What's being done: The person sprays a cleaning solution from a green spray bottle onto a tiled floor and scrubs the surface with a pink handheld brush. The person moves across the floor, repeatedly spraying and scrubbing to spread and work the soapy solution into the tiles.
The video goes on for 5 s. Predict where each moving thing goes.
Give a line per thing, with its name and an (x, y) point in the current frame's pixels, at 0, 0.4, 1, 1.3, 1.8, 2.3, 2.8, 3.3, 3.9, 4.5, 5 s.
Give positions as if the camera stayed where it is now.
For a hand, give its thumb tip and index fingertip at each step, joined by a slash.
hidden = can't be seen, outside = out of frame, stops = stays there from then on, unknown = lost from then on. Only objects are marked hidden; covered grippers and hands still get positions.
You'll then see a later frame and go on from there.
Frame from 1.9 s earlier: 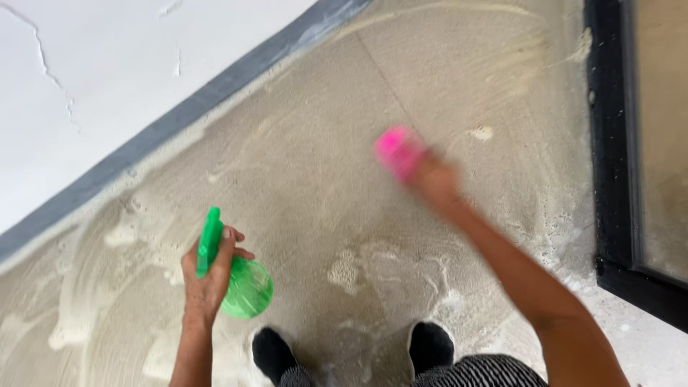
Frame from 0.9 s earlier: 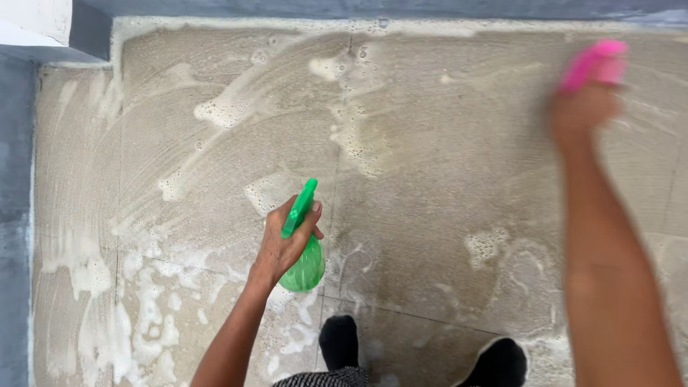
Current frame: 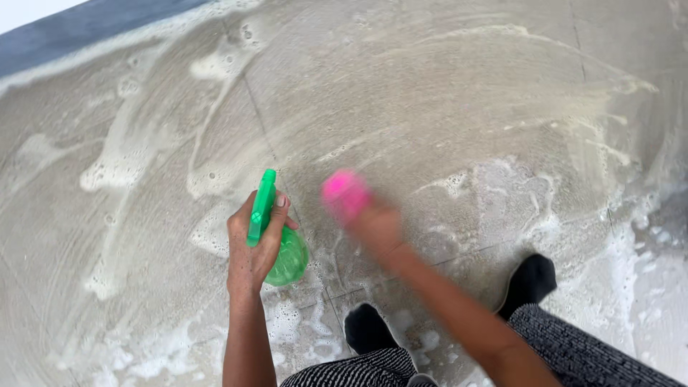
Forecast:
green spray bottle: (275, 239) (281, 231) (372, 231) (394, 254) (347, 205) (323, 223) (253, 243) (203, 276) (232, 254) (261, 249) (268, 235)
pink scrub brush: (347, 197) (610, 142) (599, 178) (608, 175) (523, 192) (402, 216) (314, 195) (567, 16) outside (439, 113) (312, 189)
left hand: (282, 199)/(283, 203) (292, 190)/(292, 197) (402, 217)/(384, 216) (435, 254)/(426, 245) (373, 171)/(363, 177) (343, 186)/(335, 191) (256, 203)/(256, 209) (195, 238)/(204, 246) (215, 218)/(225, 231) (250, 211)/(256, 225) (257, 199)/(265, 208)
right hand: (377, 184)/(388, 165) (569, 146)/(608, 125) (557, 189)/(599, 171) (577, 186)/(622, 170) (523, 207)/(549, 190) (418, 213)/(435, 189) (339, 197)/(348, 166) (536, 26)/(593, 1) outside (440, 147)/(455, 116) (345, 195)/(336, 176)

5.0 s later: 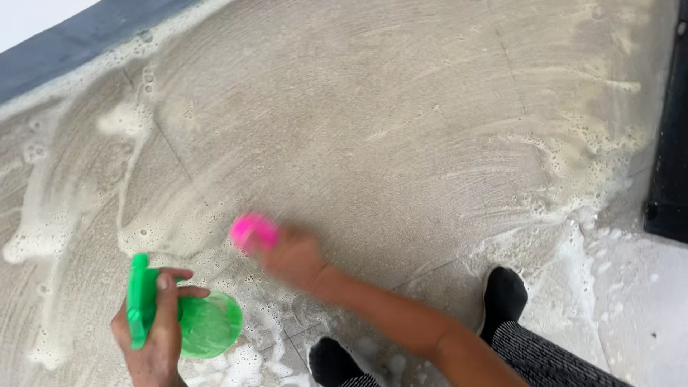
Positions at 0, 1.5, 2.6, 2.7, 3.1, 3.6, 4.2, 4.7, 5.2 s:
green spray bottle: (183, 315) outside (137, 357) (133, 363) (158, 336) (157, 357) (153, 357) (142, 366) (186, 280)
pink scrub brush: (257, 234) (257, 192) (443, 22) (498, 15) (172, 95) (501, 52) (548, 95) (238, 310) (527, 149)
left hand: (164, 280)/(180, 283) (92, 347)/(110, 344) (129, 317)/(144, 319) (124, 319)/(140, 323) (143, 299)/(160, 301) (145, 314)/(160, 316) (142, 318)/(157, 319) (130, 323)/(144, 321) (205, 238)/(208, 241)
right hand: (293, 236)/(282, 217) (266, 194)/(257, 171) (422, 43)/(455, 1) (458, 16)/outside (203, 100)/(187, 64) (477, 56)/(485, 37) (509, 105)/(549, 81) (263, 305)/(240, 293) (530, 188)/(534, 135)

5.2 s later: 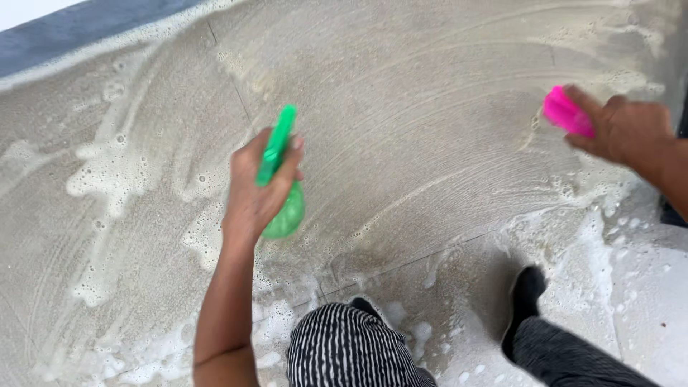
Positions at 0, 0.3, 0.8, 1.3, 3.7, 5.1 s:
green spray bottle: (279, 185) (380, 175) (522, 186) (481, 219) outside outside
pink scrub brush: (569, 113) (528, 230) (576, 85) (593, 50) hidden (477, 209)
left hand: (302, 146)/(298, 154) (416, 141)/(398, 153) (549, 152)/(527, 159) (492, 188)/(483, 195) outside outside
right hand: (569, 149)/(576, 100) (515, 240)/(524, 207) (563, 118)/(597, 77) (565, 80)/(600, 39) unknown

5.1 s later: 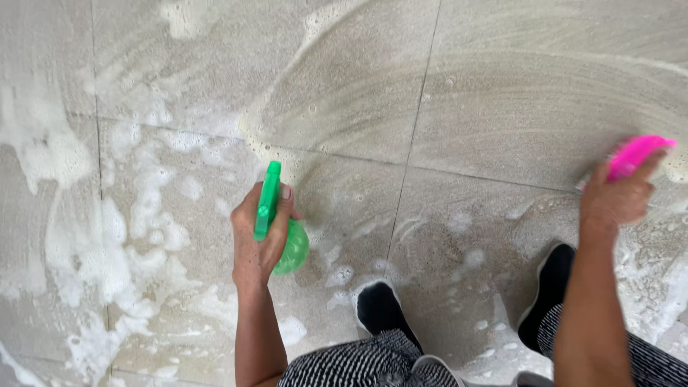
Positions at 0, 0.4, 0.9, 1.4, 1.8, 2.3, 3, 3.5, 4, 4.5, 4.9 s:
green spray bottle: (279, 228) (308, 202) (354, 184) (342, 242) (440, 227) (458, 233) (546, 275) (644, 313) (610, 305) (595, 321) (583, 341)
pink scrub brush: (635, 158) (415, 148) (374, 127) outside (403, 219) (495, 216) outside outside outside outside (563, 204)
left hand: (288, 189)/(289, 196) (324, 165)/(319, 172) (377, 153)/(370, 157) (356, 203)/(351, 208) (463, 195)/(450, 199) (489, 203)/(471, 204) (601, 292)/(569, 271) outside/(663, 306) (658, 316)/(629, 300) (638, 314)/(605, 300) (622, 302)/(582, 303)
right hand: (577, 149)/(638, 132) (419, 174)/(433, 141) (376, 152)/(387, 118) outside (416, 231)/(408, 214) (494, 226)/(515, 205) outside outside outside outside (567, 221)/(568, 198)

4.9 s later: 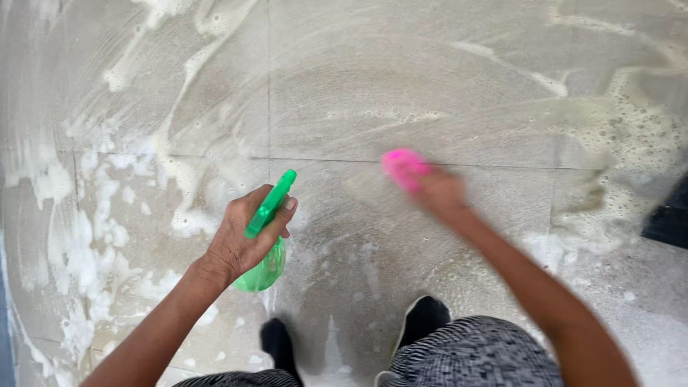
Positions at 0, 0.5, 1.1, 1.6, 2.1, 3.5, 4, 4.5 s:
green spray bottle: (263, 240) (208, 283) (192, 263) (196, 250) (232, 250) (266, 286) (274, 282) (255, 279)
pink scrub brush: (407, 171) (428, 121) (557, 206) (326, 206) (296, 244) (436, 231) (352, 215) (337, 190)
left hand: (291, 208)/(283, 217) (220, 255)/(223, 254) (199, 244)/(205, 241) (213, 232)/(214, 233) (254, 235)/(253, 235) (294, 273)/(289, 267) (299, 264)/(295, 263) (277, 262)/(275, 261)
right hand: (413, 186)/(411, 165) (413, 140)/(423, 106) (525, 188)/(571, 180) (327, 234)/(340, 213) (298, 253)/(302, 236) (431, 249)/(450, 233) (366, 224)/(366, 202) (341, 213)/(343, 187)

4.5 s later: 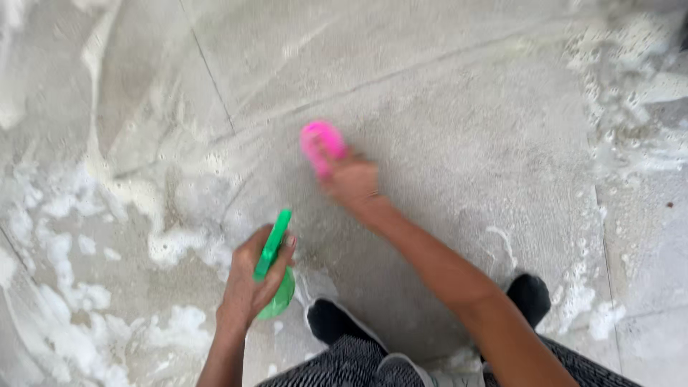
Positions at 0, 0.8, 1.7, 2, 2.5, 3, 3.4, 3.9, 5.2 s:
green spray bottle: (274, 272) (242, 275) (197, 281) (209, 261) (255, 261) (261, 267) (280, 255) (284, 255) (262, 252)
pink scrub brush: (324, 148) (299, 194) (497, 60) (252, 169) (353, 128) (532, 76) (461, 157) (337, 229) (427, 130)
left hand: (293, 241)/(290, 242) (260, 241)/(254, 244) (208, 246)/(208, 256) (221, 226)/(218, 237) (272, 222)/(269, 228) (283, 233)/(275, 243) (306, 226)/(297, 228) (307, 226)/(298, 230) (281, 220)/(277, 226)
right hand: (337, 172)/(329, 142) (314, 210)/(298, 185) (466, 72)/(513, 31) (268, 186)/(253, 153) (362, 145)/(368, 110) (503, 95)/(547, 57) (465, 179)/(479, 156) (347, 239)/(338, 221) (436, 155)/(453, 139)

